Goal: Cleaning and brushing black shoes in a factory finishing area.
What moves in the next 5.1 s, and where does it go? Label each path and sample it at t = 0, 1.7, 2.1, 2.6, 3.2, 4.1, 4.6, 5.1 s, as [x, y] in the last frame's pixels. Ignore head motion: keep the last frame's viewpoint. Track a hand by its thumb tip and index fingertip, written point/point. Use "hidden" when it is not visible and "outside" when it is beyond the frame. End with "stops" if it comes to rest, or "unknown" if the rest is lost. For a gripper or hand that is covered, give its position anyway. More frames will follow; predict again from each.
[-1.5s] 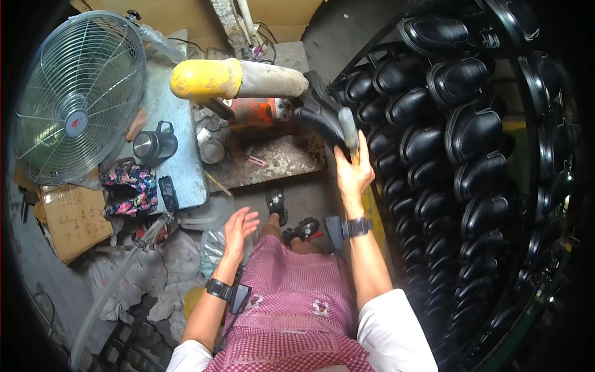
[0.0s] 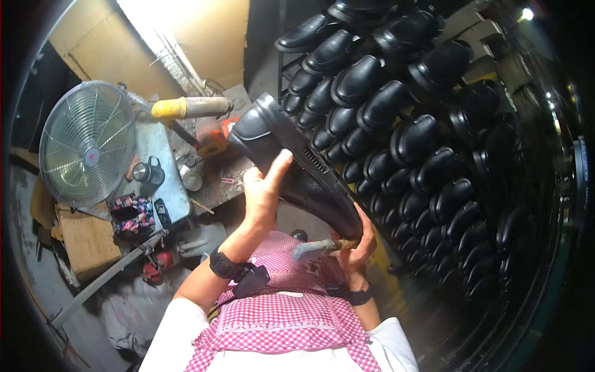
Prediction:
black leather slip-on shoe: [296, 167] [506, 177] hidden hidden hidden hidden hidden hidden
black leather slip-on shoe: hidden [514, 224] [479, 191] [278, 146] [248, 119] [248, 123] [247, 115] [242, 109]
small brush with wooden handle and grey head: [321, 247] [501, 277] [461, 251] [319, 165] [280, 125] [268, 115] [268, 118] [256, 107]
left hand: [289, 154]/[291, 157] [257, 202]/[262, 207] [234, 208]/[241, 213] [208, 251]/[218, 252] [205, 252]/[215, 253] [204, 250]/[214, 252] [204, 248]/[214, 249] [205, 243]/[215, 245]
right hand: [333, 230]/[364, 212] [501, 257]/[498, 249] [439, 254]/[436, 241] [304, 170]/[302, 170] [260, 127]/[265, 134] [255, 134]/[276, 122] [258, 134]/[275, 120] [251, 124]/[267, 110]

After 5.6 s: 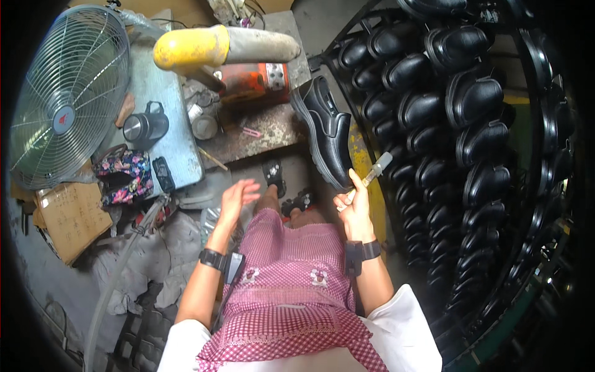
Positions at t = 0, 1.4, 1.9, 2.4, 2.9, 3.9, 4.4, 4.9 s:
black leather slip-on shoe: [324, 133] [360, 179] [323, 106] [310, 64] [310, 67] [385, 246] [432, 249] [504, 316]
small brush with wooden handle and grey head: [374, 173] [415, 229] [372, 140] [358, 92] [358, 96] [431, 252] [443, 283] [466, 346]
left hand: [242, 181]/[251, 181] [337, 194]/[335, 189] [253, 193]/[256, 195] [234, 201]/[239, 202] [238, 192]/[243, 193] [348, 199]/[358, 186] [419, 301]/[431, 289] [374, 233]/[368, 227]
right hand: [352, 173]/[351, 183] [377, 233]/[379, 223] [342, 134]/[344, 143] [328, 84]/[329, 98] [327, 91]/[327, 104] [399, 267]/[415, 241] [427, 285]/[440, 277] [477, 328]/[474, 340]

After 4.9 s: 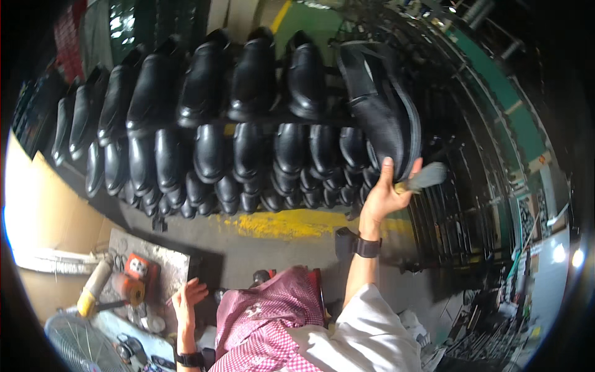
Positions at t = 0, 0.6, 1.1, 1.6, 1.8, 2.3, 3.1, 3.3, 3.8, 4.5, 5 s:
black leather slip-on shoe: [381, 107] [370, 87] [362, 88] [269, 120] [301, 112] [348, 82] stops
black leather slip-on shoe: hidden hidden hidden [402, 105] [402, 105] [404, 110] [405, 115] [249, 174] [164, 243] [123, 254] [116, 252]
small brush with wooden handle and grey head: [421, 179] [396, 155] [385, 170] [348, 259] [389, 217] [397, 107] [365, 163] [355, 178] [199, 216] [135, 239] [124, 237]
left hand: [183, 284]/[196, 280] [196, 280]/[206, 277] [188, 238]/[197, 234] [264, 135]/[241, 137] [234, 170]/[230, 174] [209, 267]/[210, 275] [213, 288]/[214, 284] [212, 295]/[213, 291] [208, 317]/[211, 314] [207, 337]/[210, 333] [201, 338]/[204, 334]
right hand: [391, 160]/[419, 161] [379, 141]/[405, 141] [377, 143]/[405, 144] [338, 194]/[375, 200] [355, 176]/[392, 171] [381, 115]/[383, 118] [399, 182]/[381, 177] [321, 209]/[322, 196] [192, 245]/[202, 226] [141, 255]/[138, 237] [131, 252]/[129, 233]

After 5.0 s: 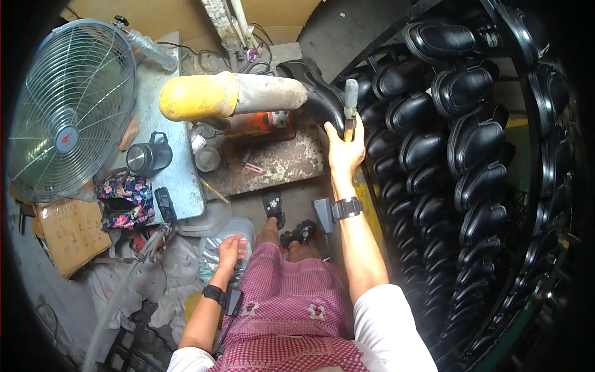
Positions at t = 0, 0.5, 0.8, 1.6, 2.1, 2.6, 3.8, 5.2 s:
black leather slip-on shoe: [316, 96] [318, 99] [320, 119] [375, 276] [499, 337] [501, 332] stops
black leather slip-on shoe: [493, 353] [493, 353] [493, 353] [493, 353] [493, 353] [493, 353] [458, 307] [312, 102]
small brush with wooden handle and grey head: [350, 107] [365, 129] [367, 149] [428, 273] [454, 360] [483, 347] [466, 307] [356, 133]
left hand: [237, 238]/[242, 236] [235, 232]/[240, 232] [234, 227]/[238, 227] [328, 231]/[338, 209] [324, 233]/[325, 222] [316, 226]/[315, 221] [278, 231]/[278, 229] [227, 255]/[231, 252]
right hand: [331, 125]/[360, 114] [341, 124]/[341, 131] [345, 147]/[338, 160] [392, 289]/[413, 260] [455, 351]/[453, 345] [483, 342]/[478, 336] [440, 315]/[443, 306] [341, 121]/[326, 130]

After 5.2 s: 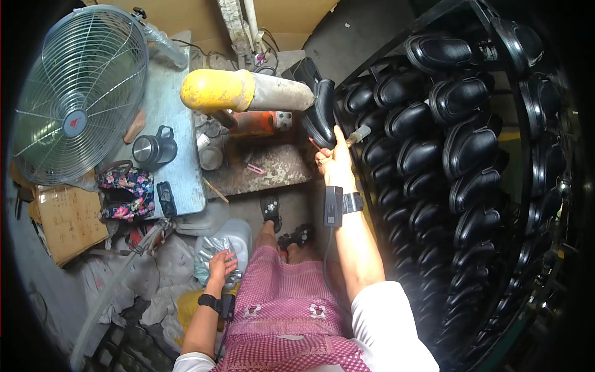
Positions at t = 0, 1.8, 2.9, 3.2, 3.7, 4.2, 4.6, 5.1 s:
black leather slip-on shoe: [316, 104] [333, 202] [395, 271] [451, 290] [480, 359] [484, 336] stops
black leather slip-on shoe: [482, 366] [482, 366] [482, 366] [482, 366] [482, 366] [482, 366] [484, 354] [484, 353]
small brush with wooden handle and grey head: [355, 137] [385, 243] [404, 300] [435, 314] outside [469, 361] [455, 369] outside
left hand: [223, 253]/[228, 250] [281, 207]/[290, 202] [382, 277]/[366, 288] [451, 290]/[436, 303] [444, 323]/[450, 319] [366, 235]/[361, 227] [304, 211]/[302, 207] [292, 205]/[290, 202]
right hand: [342, 125]/[327, 133] [361, 246]/[387, 232] [406, 312]/[418, 301] [414, 329]/[434, 312] [452, 371]/outside [470, 355]/[464, 350] [467, 361]/[458, 357] [466, 359]/[460, 353]

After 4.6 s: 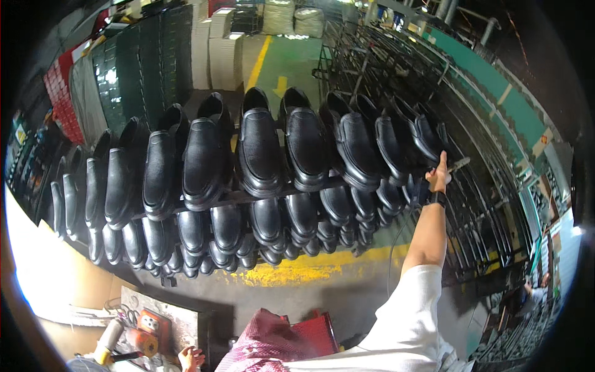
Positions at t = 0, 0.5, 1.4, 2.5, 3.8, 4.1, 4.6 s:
black leather slip-on shoe: [421, 132] [422, 130] [428, 152] [134, 337] [120, 332] [110, 327] [111, 328]
small brush with wooden handle and grey head: [456, 166] [459, 177] [465, 200] [174, 309] [149, 304] [138, 303] [136, 304]
left hand: [193, 344]/[195, 342] [197, 346]/[199, 344] [204, 356]/[206, 354] outside outside stops
right hand: [444, 149]/[438, 165] [442, 148]/[433, 160] [452, 183]/[445, 186] [171, 318]/[178, 324] [155, 324]/[158, 309] [144, 321]/[143, 304] [144, 320]/[141, 303]

